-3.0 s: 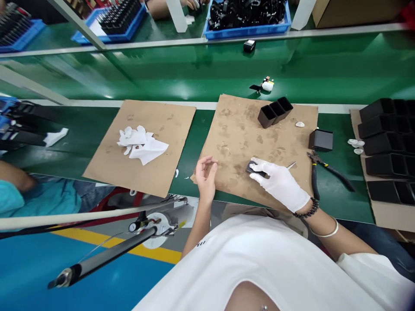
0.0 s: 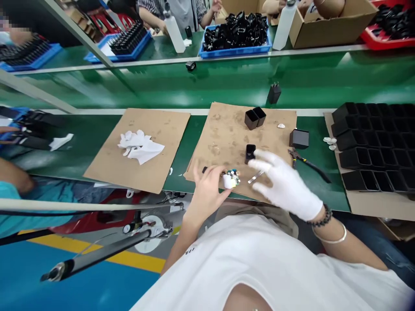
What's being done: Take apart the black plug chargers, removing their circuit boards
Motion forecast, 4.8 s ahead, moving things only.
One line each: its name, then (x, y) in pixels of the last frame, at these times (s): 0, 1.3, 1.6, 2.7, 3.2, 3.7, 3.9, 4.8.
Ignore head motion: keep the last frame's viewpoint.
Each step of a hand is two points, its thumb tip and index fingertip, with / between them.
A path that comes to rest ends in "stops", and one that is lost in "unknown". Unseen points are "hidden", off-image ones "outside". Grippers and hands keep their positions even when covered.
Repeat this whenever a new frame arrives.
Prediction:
circuit board with plug cap: (229, 180) (285, 171) (294, 178) (283, 191) (278, 192) (272, 193) (272, 192) (265, 167)
black charger housing: (250, 154) (248, 171) (262, 178) (263, 190) (262, 192) (260, 192) (259, 191) (258, 170)
left hand: (232, 184)/(228, 171) (258, 183)/(246, 161) (273, 195)/(264, 166) (276, 205)/(278, 173) (277, 208)/(277, 176) (277, 211)/(274, 173) (276, 209)/(274, 175) (263, 177)/(259, 160)
right hand: (255, 179)/(248, 159) (290, 173)/(287, 161) (302, 193)/(310, 174) (283, 210)/(294, 198) unknown

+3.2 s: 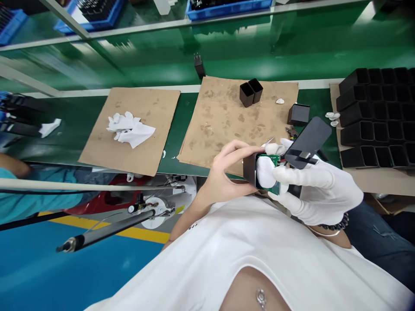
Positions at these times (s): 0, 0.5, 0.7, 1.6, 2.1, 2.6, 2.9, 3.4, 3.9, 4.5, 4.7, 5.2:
circuit board with plug cap: (266, 169) (261, 169) (261, 168) (258, 145) hidden hidden hidden hidden hidden hidden hidden hidden
black charger housing: (251, 169) (249, 169) (248, 169) (251, 149) (254, 145) (259, 145) (259, 145) (258, 143) (270, 143) (269, 127) stops
left hand: (265, 184)/(266, 151) (264, 187)/(263, 148) (264, 185)/(263, 150) (256, 157)/(252, 139) (253, 150)/(255, 139) (256, 150)/(255, 139) (256, 151)/(255, 139) (258, 152)/(255, 138) (208, 148)/(206, 145) stops

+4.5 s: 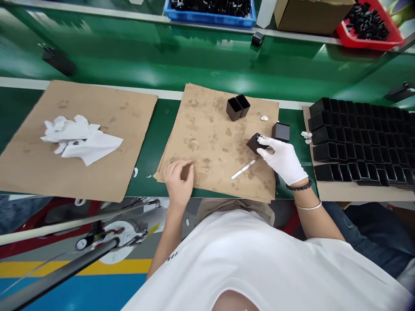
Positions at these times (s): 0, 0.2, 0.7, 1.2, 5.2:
black charger housing: (256, 143) (257, 145) (258, 145) (256, 137) (236, 38)
right hand: (258, 149)/(255, 141) (258, 149)/(255, 140) (260, 147)/(253, 138) (254, 140)/(253, 131) unknown

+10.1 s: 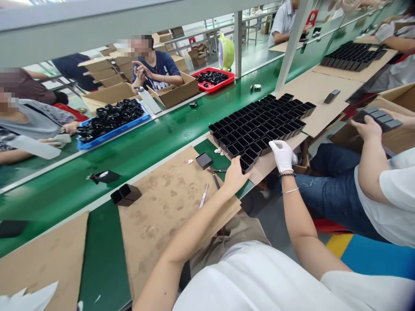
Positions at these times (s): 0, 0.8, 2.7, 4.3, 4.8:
row of black charger housings: (258, 153) (259, 158) (160, 168) (152, 173) (152, 173)
circuit board with plug cap: (256, 87) (256, 87) (256, 87) (206, 112) (201, 113)
left hand: (251, 173)/(242, 156) (248, 174)/(247, 153) (153, 183)/(146, 171) (149, 218)/(141, 199) (150, 235)/(149, 222)

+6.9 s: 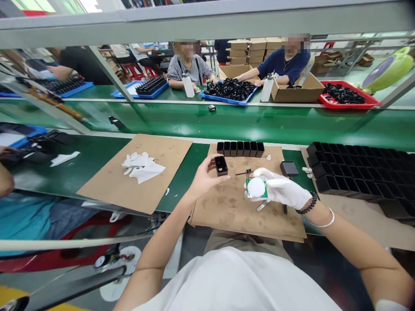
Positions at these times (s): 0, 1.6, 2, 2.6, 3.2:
black charger housing: (221, 166) (273, 142) (274, 142) (274, 142) (241, 182)
circuit board with plug cap: (256, 187) hidden (298, 141) (260, 167) (247, 176)
left hand: (232, 177)/(223, 158) (293, 160)/(295, 127) (295, 161)/(295, 126) (294, 162)/(289, 125) (252, 186)/(242, 175)

